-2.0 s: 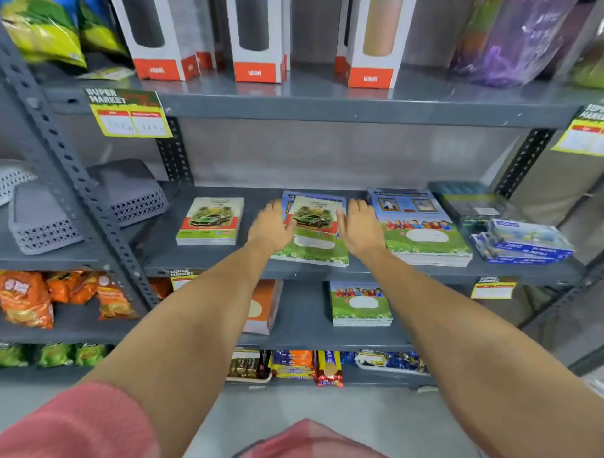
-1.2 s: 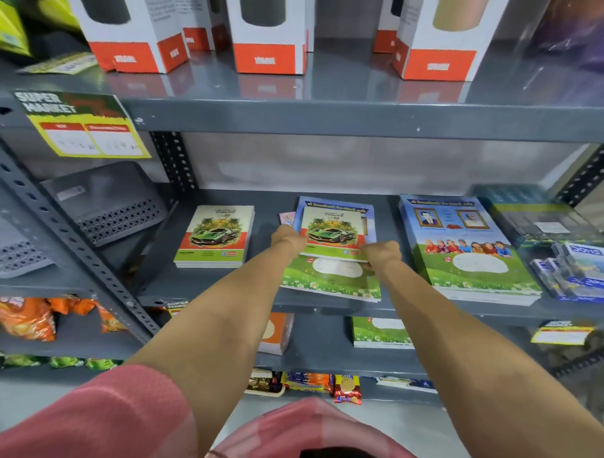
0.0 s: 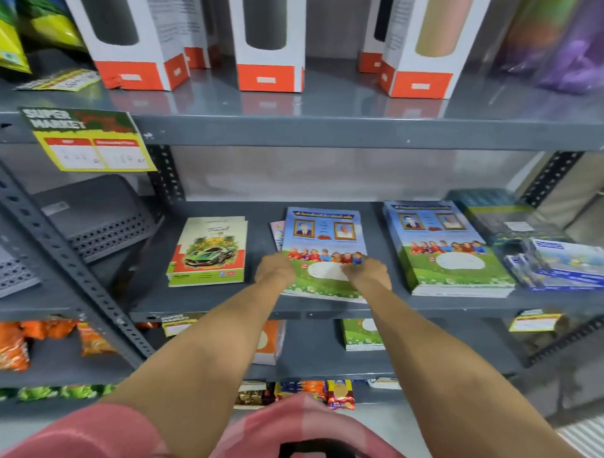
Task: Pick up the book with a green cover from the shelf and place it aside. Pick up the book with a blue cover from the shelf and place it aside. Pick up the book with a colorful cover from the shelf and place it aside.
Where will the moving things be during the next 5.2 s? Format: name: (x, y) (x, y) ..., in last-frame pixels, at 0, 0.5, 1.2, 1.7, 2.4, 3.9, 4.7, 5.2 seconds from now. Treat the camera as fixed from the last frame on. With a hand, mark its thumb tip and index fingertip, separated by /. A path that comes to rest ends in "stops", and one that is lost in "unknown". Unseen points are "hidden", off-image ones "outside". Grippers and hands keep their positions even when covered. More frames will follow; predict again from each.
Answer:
blue notebook with portraits: (324, 253) (418, 223) (446, 254) (446, 254) (446, 254) hidden hidden hidden
colorful parrot-cover notebook: (277, 233) (277, 233) (310, 239) (297, 233) (215, 241) (230, 242) stops
blue notebook with portraits: hidden (388, 238) (388, 238) (388, 238) (301, 235) (508, 245) (597, 242) (575, 244)
stack of large blue notebooks: (445, 247) (445, 247) (445, 247) (445, 247) (445, 247) (455, 257) (473, 256) (476, 254)
left hand: (285, 265)/(279, 271) (382, 235)/(372, 240) (316, 246)/(289, 238) (282, 239)/(266, 240) (243, 239)/(226, 224) (412, 219)/(401, 237) (414, 218)/(436, 239) (415, 219)/(438, 242)
right hand: (340, 265)/(360, 271) (465, 233)/(479, 234) (374, 230)/(386, 229) (318, 245)/(321, 251) (278, 239)/(295, 242) (496, 228)/(499, 250) (557, 263)/(517, 277) (506, 280)/(467, 281)

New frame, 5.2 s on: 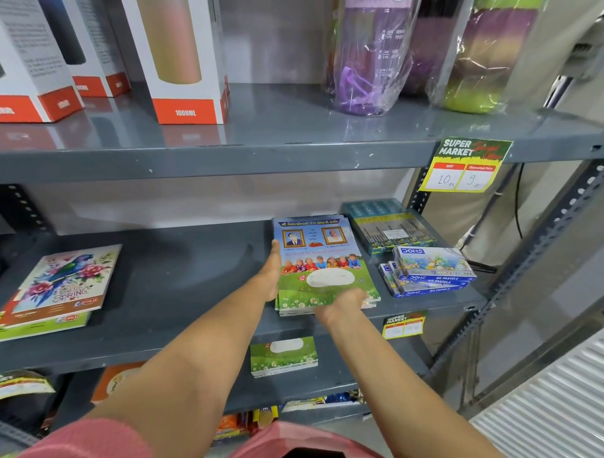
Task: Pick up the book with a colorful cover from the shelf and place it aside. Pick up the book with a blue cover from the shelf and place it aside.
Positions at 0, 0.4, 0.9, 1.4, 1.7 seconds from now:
left hand: (276, 237)/(306, 258) (322, 278)/(286, 262) (308, 316)/(282, 277) (293, 248)/(293, 266) (291, 247)/(289, 264)
right hand: (359, 291)/(335, 295) (360, 260)/(372, 285) (350, 309)/(370, 286) (369, 249)/(364, 266) (365, 250)/(367, 265)

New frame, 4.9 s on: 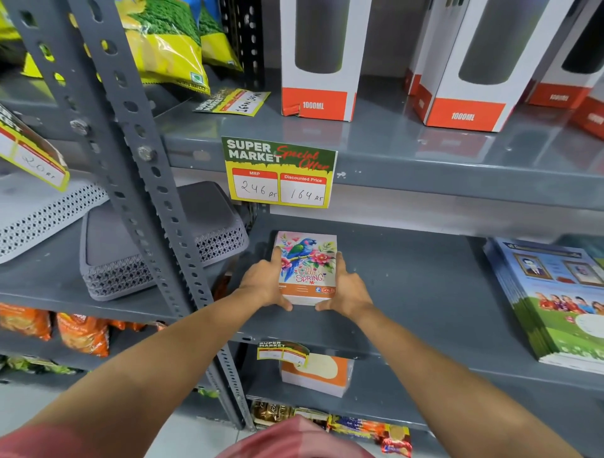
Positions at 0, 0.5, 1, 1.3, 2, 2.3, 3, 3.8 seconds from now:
colorful parrot-cover notebook: (307, 263) (302, 265) (303, 265) (335, 268) (392, 276) stops
blue notebook with portraits: (564, 299) (564, 299) (564, 299) (564, 299) (564, 299) (564, 299) (577, 304) (513, 292)
stack of large blue notebooks: (559, 305) (559, 305) (559, 305) (559, 305) (559, 305) (559, 305) (570, 310) (507, 298)
stack of small green notebooks: (306, 288) (300, 286) (301, 287) (334, 291) (393, 298) (386, 297) stops
left hand: (293, 309)/(277, 255) (268, 245)/(290, 264) (269, 245)/(293, 268) (304, 250)/(327, 268) (381, 252)/(364, 256) (516, 271)/(481, 269) (553, 283)/(547, 295) (506, 278)/(463, 285)
right hand: (313, 307)/(336, 252) (345, 262)/(323, 268) (339, 262)/(319, 271) (374, 263)/(351, 274) (470, 266)/(451, 275) outside outside (588, 295)/(563, 310)

